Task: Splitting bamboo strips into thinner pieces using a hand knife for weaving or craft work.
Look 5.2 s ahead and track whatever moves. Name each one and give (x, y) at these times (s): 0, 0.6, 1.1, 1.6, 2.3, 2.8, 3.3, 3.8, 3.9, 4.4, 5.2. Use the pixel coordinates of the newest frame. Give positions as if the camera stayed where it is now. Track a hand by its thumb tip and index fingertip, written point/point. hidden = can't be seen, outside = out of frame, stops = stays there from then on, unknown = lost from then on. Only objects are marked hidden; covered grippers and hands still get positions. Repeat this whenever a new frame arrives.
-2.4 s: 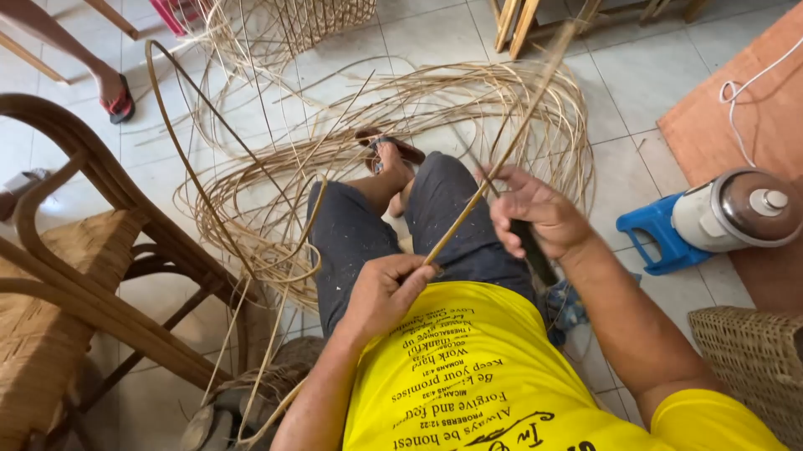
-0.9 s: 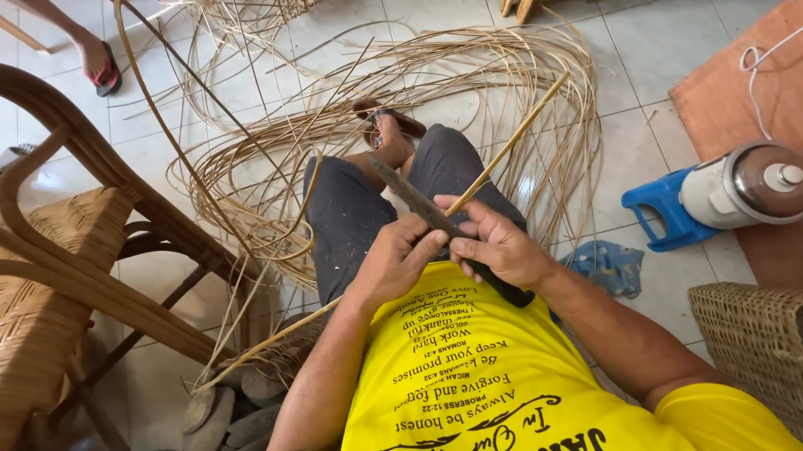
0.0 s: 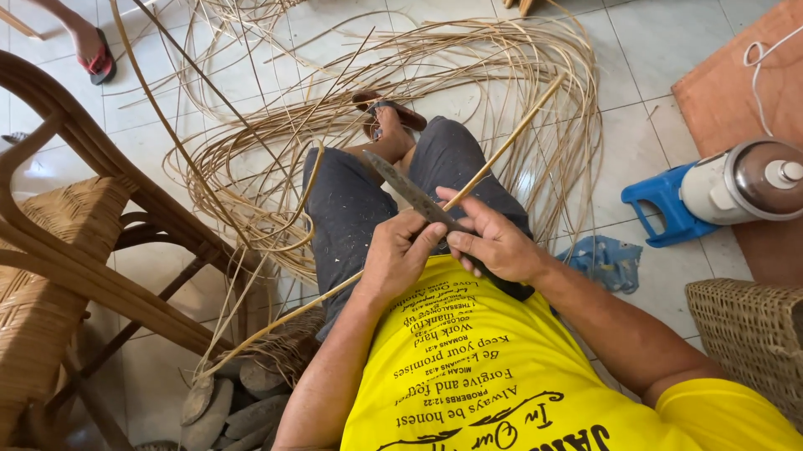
black-handled knife: (444, 222) (482, 196) (514, 124) (514, 169) (514, 222) (476, 178) (452, 244) (509, 215) (505, 218) (482, 247) (477, 177)
long bamboo strip: (452, 204) (435, 204) (449, 246) (416, 204) (405, 191) (430, 207) (432, 213) (432, 220) (429, 214) (429, 215) (433, 220)
left hand: (445, 222)/(448, 234) (419, 217)/(425, 228) (398, 301)/(403, 301) (369, 250)/(375, 236) (387, 214)/(398, 200) (407, 236)/(418, 226) (407, 245)/(422, 233) (408, 248)/(421, 235) (406, 246)/(416, 232) (406, 243)/(414, 228) (411, 243)/(421, 229)
right hand: (455, 236)/(441, 193) (480, 214)/(467, 173) (491, 113)/(475, 119) unknown

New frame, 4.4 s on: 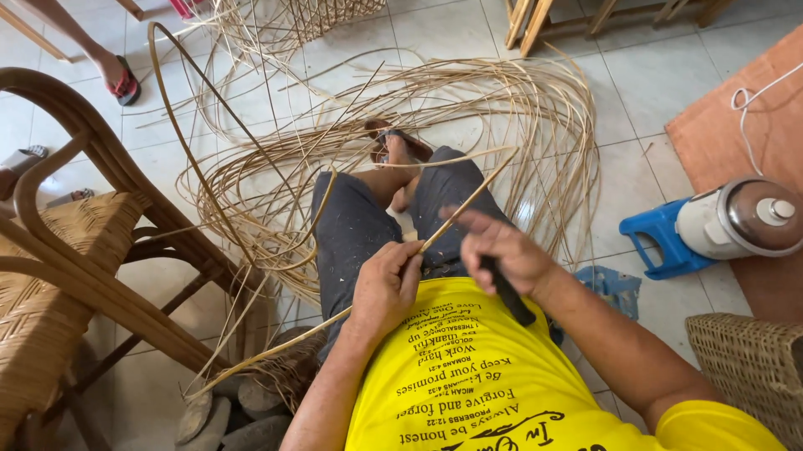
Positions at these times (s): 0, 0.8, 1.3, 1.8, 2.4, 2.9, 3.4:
black-handled knife: (489, 266) (486, 198) (451, 262) (460, 268) (594, 212) (601, 289) (624, 302)
long bamboo strip: (439, 233) (442, 237) (435, 222) (329, 184) (369, 190) (318, 182) hidden
left hand: (416, 259)/(424, 245) (422, 259)/(432, 246) (413, 244)/(424, 230) (321, 128)/(332, 114) (325, 93)/(334, 77) (173, 42)/(189, 42) unknown
right hand: (481, 231)/(456, 202) (457, 224)/(463, 231) (457, 280)/(465, 286) (479, 286)/(477, 285) (565, 224)/(560, 228) (580, 288)/(583, 294) (619, 312)/(628, 317)

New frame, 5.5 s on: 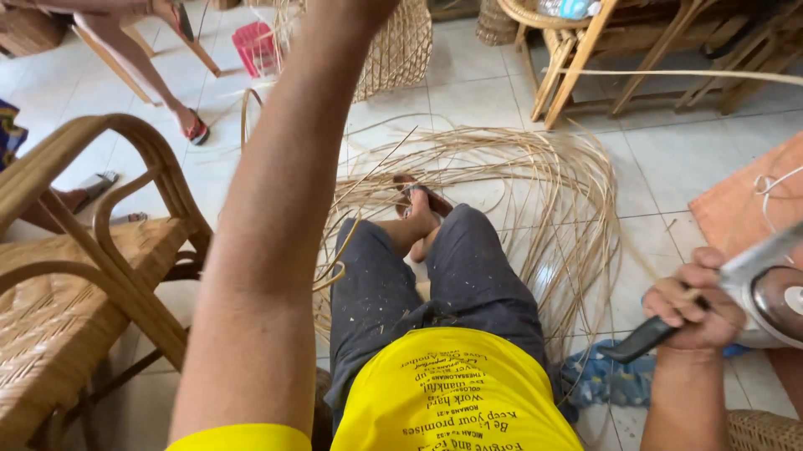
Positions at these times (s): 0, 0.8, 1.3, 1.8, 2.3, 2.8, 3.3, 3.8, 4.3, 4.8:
black-handled knife: (715, 288) (499, 243) (484, 237) (468, 231) (464, 240) (485, 232) (491, 231) (499, 234) (491, 232) (504, 242)
long bamboo strip: (665, 73) (468, 249) (462, 238) (455, 234) (447, 241) (463, 237) (465, 244) (469, 240) (461, 241) (462, 249)
left hand: (369, 41)/(399, 0) (444, 284)/(460, 263) (446, 266)/(449, 261) (441, 247)/(440, 250) (434, 215)/(431, 201) (435, 267)/(440, 241) (450, 288)/(425, 282) (376, 226)/(358, 200) (446, 282)/(444, 284) (301, 179)/(268, 139)
right hand: (702, 284)/(712, 257) (470, 246)/(468, 231) (457, 243)/(457, 235) (443, 249)/(443, 242) (435, 265)/(441, 243) (455, 247)/(455, 226) (460, 248)/(459, 224) (464, 260)/(455, 231) (456, 262)/(448, 232) (463, 283)/(447, 253)

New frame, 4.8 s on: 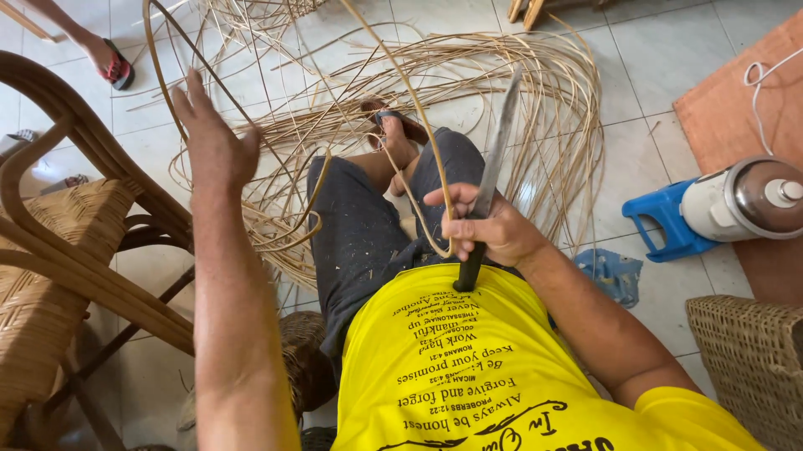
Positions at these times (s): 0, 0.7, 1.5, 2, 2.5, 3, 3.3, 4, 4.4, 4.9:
black-handled knife: (492, 182) (487, 224) (424, 236) (421, 242) (407, 236) (509, 220) (471, 211) (490, 225) (473, 250) (465, 187)
long bamboo strip: (445, 194) (428, 196) (427, 210) (423, 202) (428, 208) (435, 216) (426, 210) (426, 213) (428, 212) (436, 206)
left hand: (257, 130)/(208, 84) (418, 239)/(438, 212) (417, 267)/(438, 243) (412, 255)/(431, 255) (417, 244)/(417, 268) (402, 253)/(420, 246) (414, 253)/(430, 237) (407, 261)/(424, 235) (396, 257)/(414, 247) (405, 254)/(422, 245)
right hand: (449, 232)/(430, 200) (474, 189)/(454, 170) (447, 253)/(436, 223) (440, 253)/(420, 209) (431, 251)/(410, 208) (500, 186)/(488, 161) (475, 220)/(470, 168) (481, 205)/(464, 169) (458, 222)/(432, 207) (473, 190)/(455, 173)

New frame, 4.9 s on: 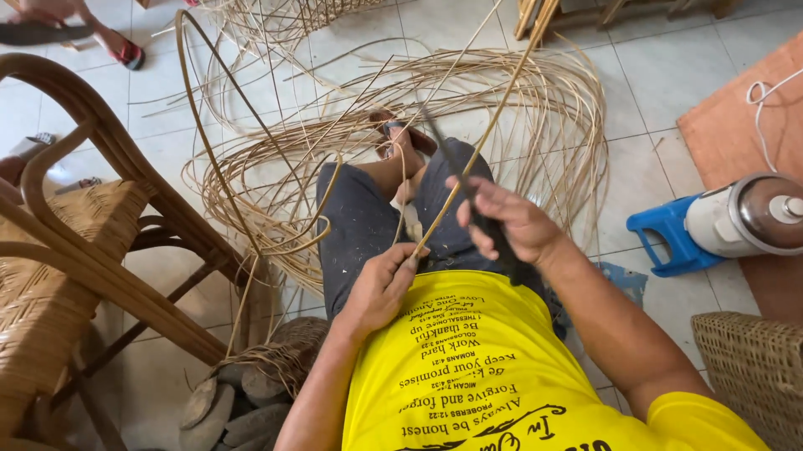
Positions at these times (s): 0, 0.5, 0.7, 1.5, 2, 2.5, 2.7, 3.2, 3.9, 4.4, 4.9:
black-handled knife: (470, 198) (467, 277) (495, 176) (480, 130) (465, 192) (476, 276) (496, 250) (477, 270) (568, 107) (620, 101) (585, 126)
long bamboo strip: (442, 215) (444, 224) (448, 214) (433, 181) (451, 178) (435, 212) (447, 230) (450, 226) (476, 204) (522, 133) (457, 45)
left hand: (411, 262)/(428, 254) (416, 258)/(429, 252) (415, 257)/(431, 252) (407, 226)/(424, 209) (428, 228)/(405, 219) (416, 262)/(430, 262) (428, 272)/(428, 278) (431, 259)/(435, 259) (424, 276)/(440, 264) (356, 150)/(378, 145) outside
right hand: (478, 201)/(461, 184) (456, 242)/(430, 224) (491, 177)/(469, 158) (445, 153)/(454, 143) (435, 197)/(438, 183) (448, 241)/(425, 230) (475, 229)/(445, 214) (465, 236)/(440, 219) (584, 108)/(540, 90) (635, 104)/(591, 85) (604, 128)/(564, 105)

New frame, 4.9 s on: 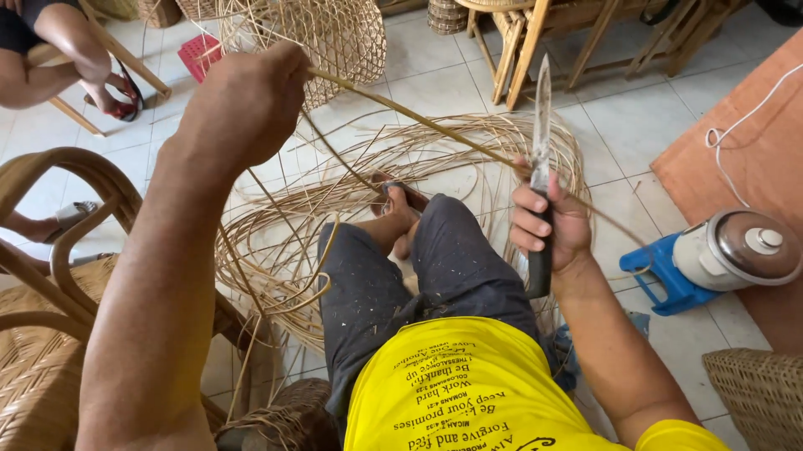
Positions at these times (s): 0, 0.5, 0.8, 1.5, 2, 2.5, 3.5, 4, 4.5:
black-handled knife: (541, 178) (552, 177) (528, 187) (474, 221) (460, 309) (484, 266) (446, 239) (428, 258) (395, 289)
long bamboo strip: (420, 118) (455, 139) (466, 183) (421, 225) (424, 260) (420, 265) (424, 257) (428, 239) (411, 258)
left hand: (305, 68)/(297, 74) (384, 52)/(386, 33) (336, 173)/(326, 170) (399, 261)/(409, 265) (409, 290)/(413, 287) (398, 313)/(407, 309) (394, 329)/(404, 317) (406, 275)/(422, 270) (395, 306)/(406, 307)
right hand: (557, 179)/(521, 160) (569, 185)/(535, 168) (537, 179)/(512, 174) (454, 189)/(436, 180) (438, 274)/(417, 256) (456, 249)/(435, 227) (454, 248)/(430, 225) (439, 275)/(414, 240) (414, 300)/(389, 266)

